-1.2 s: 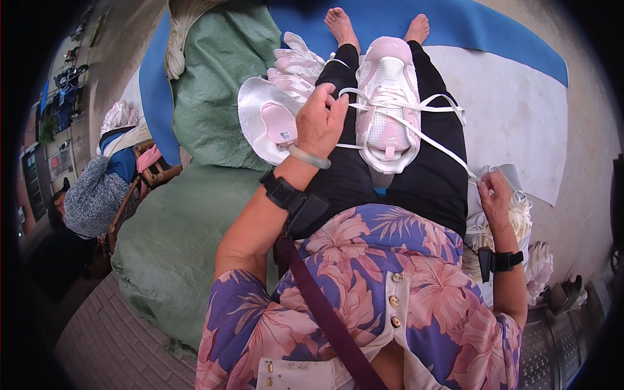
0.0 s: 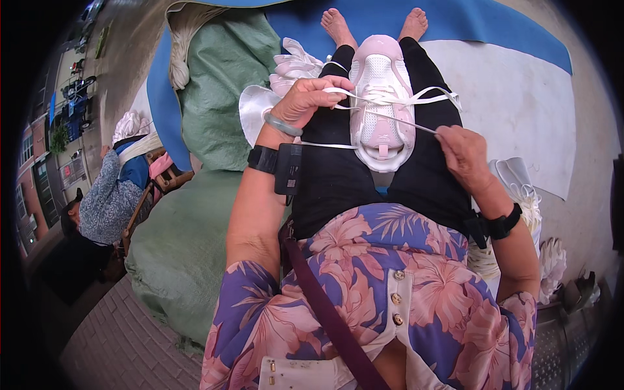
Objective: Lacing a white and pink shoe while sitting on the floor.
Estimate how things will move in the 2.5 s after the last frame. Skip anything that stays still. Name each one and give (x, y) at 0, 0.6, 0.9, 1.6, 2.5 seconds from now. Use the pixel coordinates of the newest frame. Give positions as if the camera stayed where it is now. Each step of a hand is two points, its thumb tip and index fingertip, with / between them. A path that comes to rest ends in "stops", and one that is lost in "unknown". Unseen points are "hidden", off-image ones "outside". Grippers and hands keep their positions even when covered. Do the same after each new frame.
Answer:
white shoelace: (378, 103) (389, 105) (406, 98) (402, 99) (405, 108)
left hand: (335, 95)/(334, 104) (366, 106)/(366, 99) (394, 112)/(391, 111) (402, 113)/(397, 110) (403, 112)/(400, 114)
right hand: (444, 140)/(444, 137) (473, 171)/(475, 152) (393, 137)/(403, 104) (410, 123)/(406, 109) (435, 101)/(430, 74)

